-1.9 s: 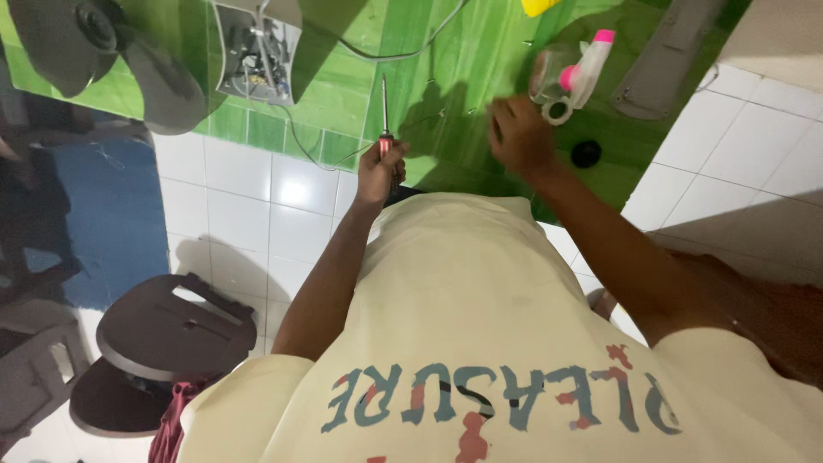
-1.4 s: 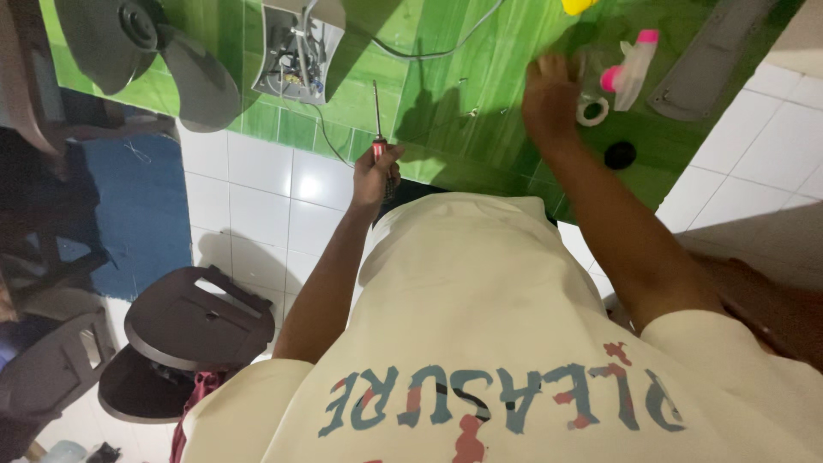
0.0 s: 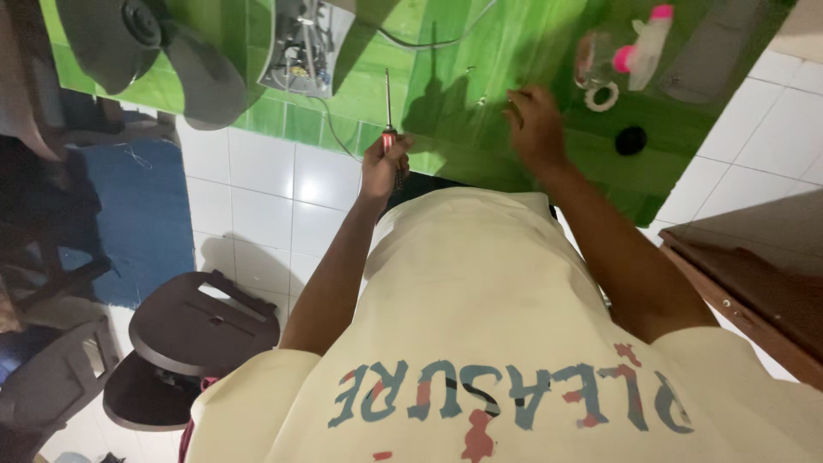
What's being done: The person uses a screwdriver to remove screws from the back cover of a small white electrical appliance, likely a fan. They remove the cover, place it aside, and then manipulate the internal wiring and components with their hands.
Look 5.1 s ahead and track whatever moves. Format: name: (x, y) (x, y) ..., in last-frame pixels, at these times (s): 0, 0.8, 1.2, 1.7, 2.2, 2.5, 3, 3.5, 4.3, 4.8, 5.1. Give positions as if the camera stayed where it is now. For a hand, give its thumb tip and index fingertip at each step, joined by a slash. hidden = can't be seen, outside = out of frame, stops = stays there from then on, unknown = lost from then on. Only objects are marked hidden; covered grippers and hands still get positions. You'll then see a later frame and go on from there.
red-handled screwdriver: (390, 132) (373, 139) (383, 141) (375, 154) (381, 150) (380, 150) (382, 151) stops
left hand: (405, 142)/(407, 143) (392, 147)/(394, 149) (402, 149)/(401, 152) (394, 160)/(394, 163) (399, 158)/(398, 161) (398, 159)/(398, 162) (399, 159)/(400, 162) stops
right hand: (509, 115)/(511, 99) (503, 88)/(507, 85) (497, 108)/(497, 100) (501, 122)/(502, 122) (630, 86)/(633, 77) (617, 95)/(629, 90) (616, 93)/(630, 89) (626, 92)/(637, 87) (650, 114)/(658, 112) (646, 86)/(649, 85) (652, 90)/(648, 83)

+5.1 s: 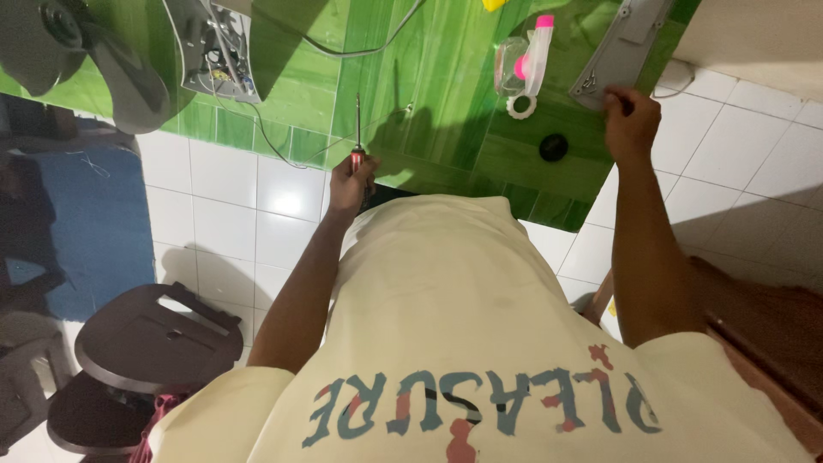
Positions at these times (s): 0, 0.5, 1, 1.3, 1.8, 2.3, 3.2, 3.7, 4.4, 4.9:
red-handled screwdriver: (358, 153) (366, 152) (386, 187) (409, 229) (531, 448) (266, 128) (355, 149) (370, 154) stops
left hand: (373, 162)/(376, 164) (384, 160)/(382, 163) outside/(608, 386) outside/(607, 418) outside/(437, 375) (283, 142)/(275, 128) (366, 170)/(351, 157) (380, 173)/(363, 167) stops
right hand: (613, 98)/(609, 90) (570, 130)/(575, 128) (507, 198)/(511, 199) (495, 203)/(496, 204) (474, 184)/(474, 185) (559, 165)/(562, 165) (604, 31)/(609, 26) (606, 35)/(610, 28) (618, 49)/(627, 43) (606, 56)/(610, 48)

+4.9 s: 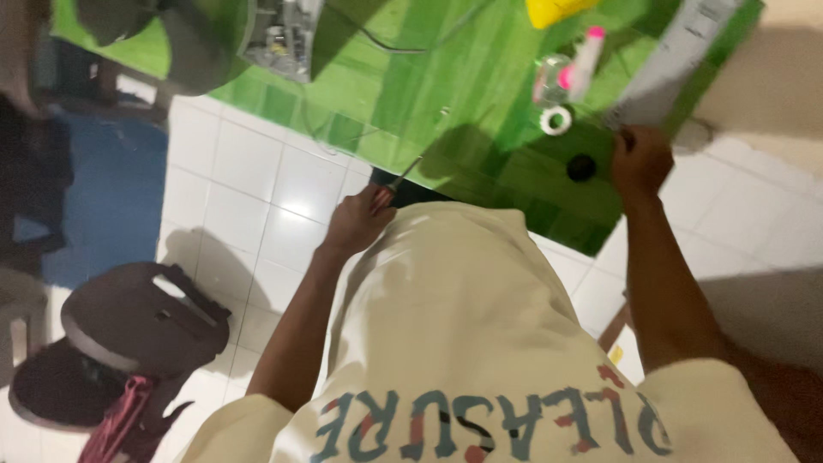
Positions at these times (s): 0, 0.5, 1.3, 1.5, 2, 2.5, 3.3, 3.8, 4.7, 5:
red-handled screwdriver: (388, 192) (385, 191) (395, 180) (429, 160) (445, 151) (346, 191) (175, 68) (121, 55) outside outside
white fan body with exposed wiring: (282, 35) (282, 35) (282, 35) (282, 35) (316, 45) (345, 36) (270, 69) (271, 76) (277, 77) (263, 72)
left hand: (393, 211)/(383, 195) (390, 213)/(376, 202) (409, 212)/(393, 181) (442, 208)/(429, 160) (331, 111)/(299, 68) (292, 82)/(304, 48) (225, 106)/(234, 66) (226, 109)/(234, 65) (235, 114)/(238, 66) (223, 107)/(229, 62)
right hand: (620, 138)/(625, 132) (669, 110)/(674, 108) (650, 91)/(650, 100) (525, 154)/(518, 152) (432, 180)/(450, 156) (342, 209)/(379, 198) (212, 87)/(179, 57) (157, 66)/(104, 23) outside outside

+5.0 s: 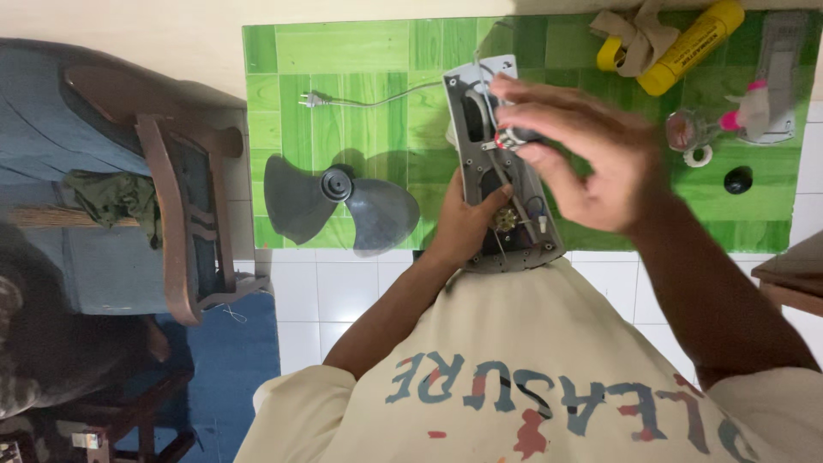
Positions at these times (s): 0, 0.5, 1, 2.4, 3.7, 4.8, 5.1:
red-handled screwdriver: (512, 136) (499, 131) (509, 112) (534, 101) (497, 106) (534, 133) (517, 111)
white fan body with exposed wiring: (499, 167) (506, 170) (507, 167) (503, 169) (494, 173) (490, 208) (490, 214)
left hand: (507, 191)/(491, 164) (512, 193)/(494, 164) (518, 193)/(471, 147) (502, 199)/(491, 121) (504, 199)/(486, 125) (500, 152)/(484, 106) (497, 142)/(480, 100)
right hand: (518, 134)/(511, 112) (476, 166)/(481, 106) (519, 126)/(508, 94) (524, 123)/(535, 76) (488, 133)/(486, 92) (493, 149)/(499, 108) (493, 148)/(498, 111)

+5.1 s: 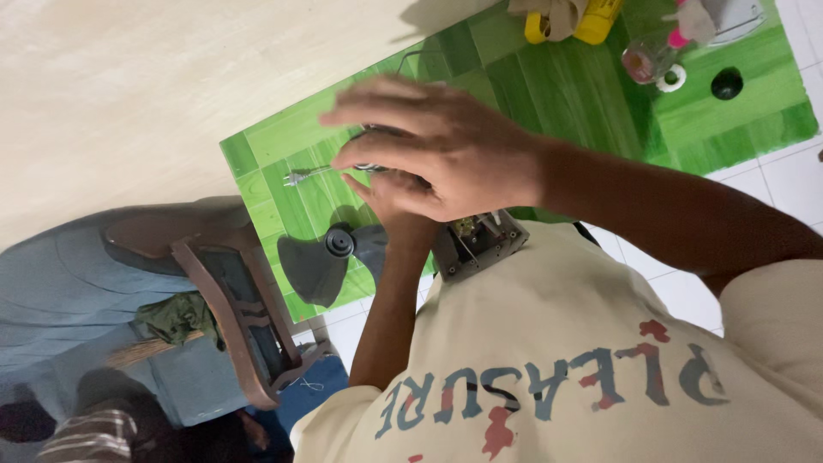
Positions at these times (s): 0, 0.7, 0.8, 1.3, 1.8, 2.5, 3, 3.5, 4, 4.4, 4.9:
red-handled screwdriver: (379, 152) (377, 153) (381, 159) (377, 159) (379, 168) (391, 146) (455, 159) (483, 160) (610, 146) (626, 75) (533, 97)
white fan body with exposed wiring: (465, 219) (468, 220) (467, 219) (468, 221) (467, 220) (469, 218) (450, 183) (462, 177) (462, 178) (471, 171) (473, 167)
left hand: (435, 157)/(403, 128) (445, 162)/(409, 129) (445, 165)/(411, 132) (443, 165)/(411, 136) (440, 163)/(411, 136) (430, 162)/(411, 143) (426, 154)/(421, 150) (442, 155)/(437, 150) (443, 163)/(443, 158) (454, 166)/(450, 155) (457, 163)/(450, 152)
right hand: (381, 187)/(354, 163) (369, 179)/(344, 153) (375, 183)/(353, 160) (371, 189)/(343, 170) (362, 191)/(342, 169) (389, 156)/(366, 127) (440, 173)/(443, 151) (463, 154)/(472, 148) (582, 122)/(586, 122) (627, 28)/(629, 34) (581, 22)/(568, 70)

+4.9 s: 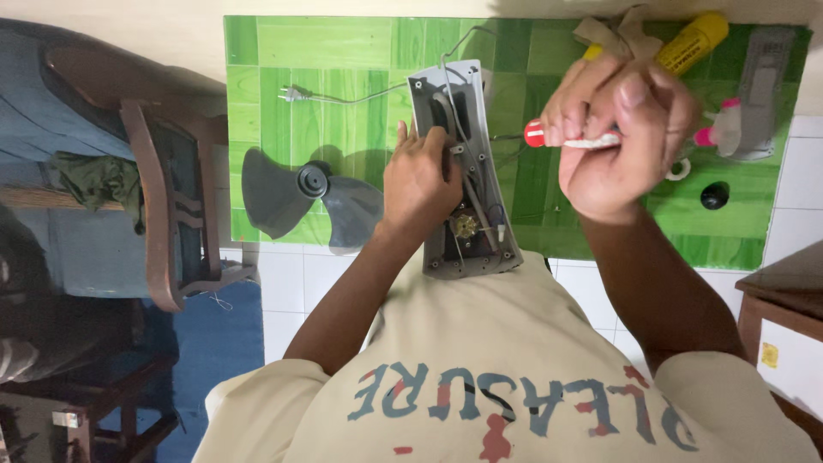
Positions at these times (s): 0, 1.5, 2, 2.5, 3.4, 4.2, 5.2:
red-handled screwdriver: (563, 135) (456, 140) (446, 131) (430, 153) (413, 148) (421, 131) (458, 143)
white fan body with exposed wiring: (463, 171) (468, 179) (468, 177) (468, 176) (463, 176) (465, 178) (474, 208)
left hand: (449, 159)/(447, 146) (458, 157)/(455, 139) (447, 159)/(455, 136) (469, 162)/(462, 136) (459, 161)/(453, 134) (454, 160)/(452, 142) (472, 159)/(463, 137)
right hand: (646, 85)/(607, 125) (460, 90)/(456, 117) (401, 153)/(445, 106) (398, 171)/(436, 126) (402, 162)/(406, 140) (413, 150)/(396, 121) (416, 153)/(403, 124)

